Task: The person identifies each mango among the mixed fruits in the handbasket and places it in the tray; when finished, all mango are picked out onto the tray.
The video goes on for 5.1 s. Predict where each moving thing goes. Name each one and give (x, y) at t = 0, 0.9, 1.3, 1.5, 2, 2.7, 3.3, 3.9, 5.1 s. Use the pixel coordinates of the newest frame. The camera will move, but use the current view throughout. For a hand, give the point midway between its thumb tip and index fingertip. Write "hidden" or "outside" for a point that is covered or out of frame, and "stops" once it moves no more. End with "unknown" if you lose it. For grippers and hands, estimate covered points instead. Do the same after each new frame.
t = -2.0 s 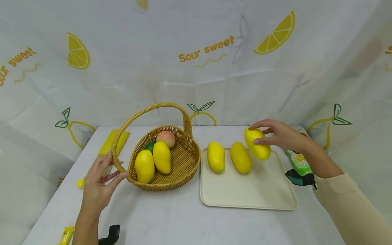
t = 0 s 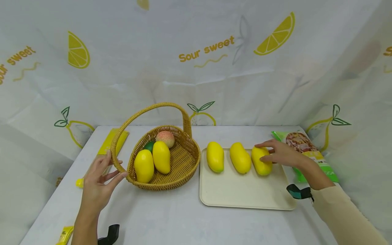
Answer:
right hand: (263, 153) (259, 145) (252, 138) (245, 136) (220, 133) (186, 140) (169, 139) (158, 139) (158, 150)

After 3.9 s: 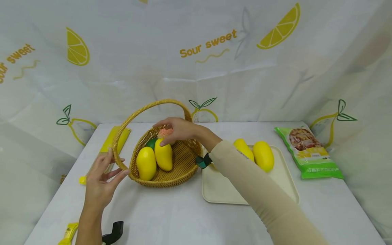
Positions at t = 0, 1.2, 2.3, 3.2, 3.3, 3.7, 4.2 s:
yellow mango: (164, 154) (164, 154) (164, 155) (166, 151) (167, 151) (167, 150) (175, 148)
right hand: (160, 137) (160, 147) (164, 151) (167, 146) (168, 145) (168, 143) (176, 139)

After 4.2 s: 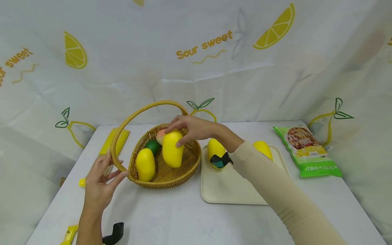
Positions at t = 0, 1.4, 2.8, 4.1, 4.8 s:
yellow mango: (173, 148) (229, 164) (232, 183) (233, 185) (232, 187)
right hand: (174, 140) (233, 157) (235, 175) (236, 179) (234, 172)

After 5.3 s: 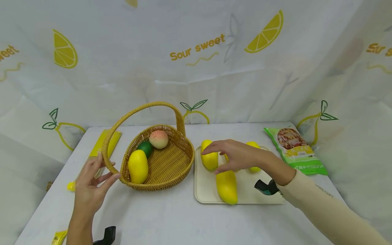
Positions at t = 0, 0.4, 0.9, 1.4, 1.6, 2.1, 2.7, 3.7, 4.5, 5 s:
right hand: (212, 165) (191, 162) (167, 162) (152, 154) (146, 151) (138, 150) (137, 156) (138, 162) (141, 164) (142, 164)

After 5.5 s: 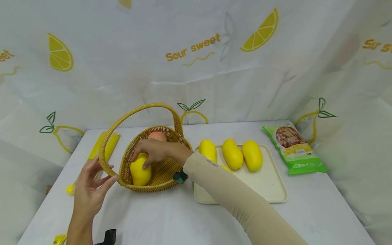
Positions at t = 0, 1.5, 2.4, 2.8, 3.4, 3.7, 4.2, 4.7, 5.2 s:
yellow mango: (141, 169) (168, 149) (234, 148) (251, 164) (251, 180) stops
right hand: (141, 167) (171, 142) (240, 141) (258, 156) (256, 170) (255, 172) (254, 174) stops

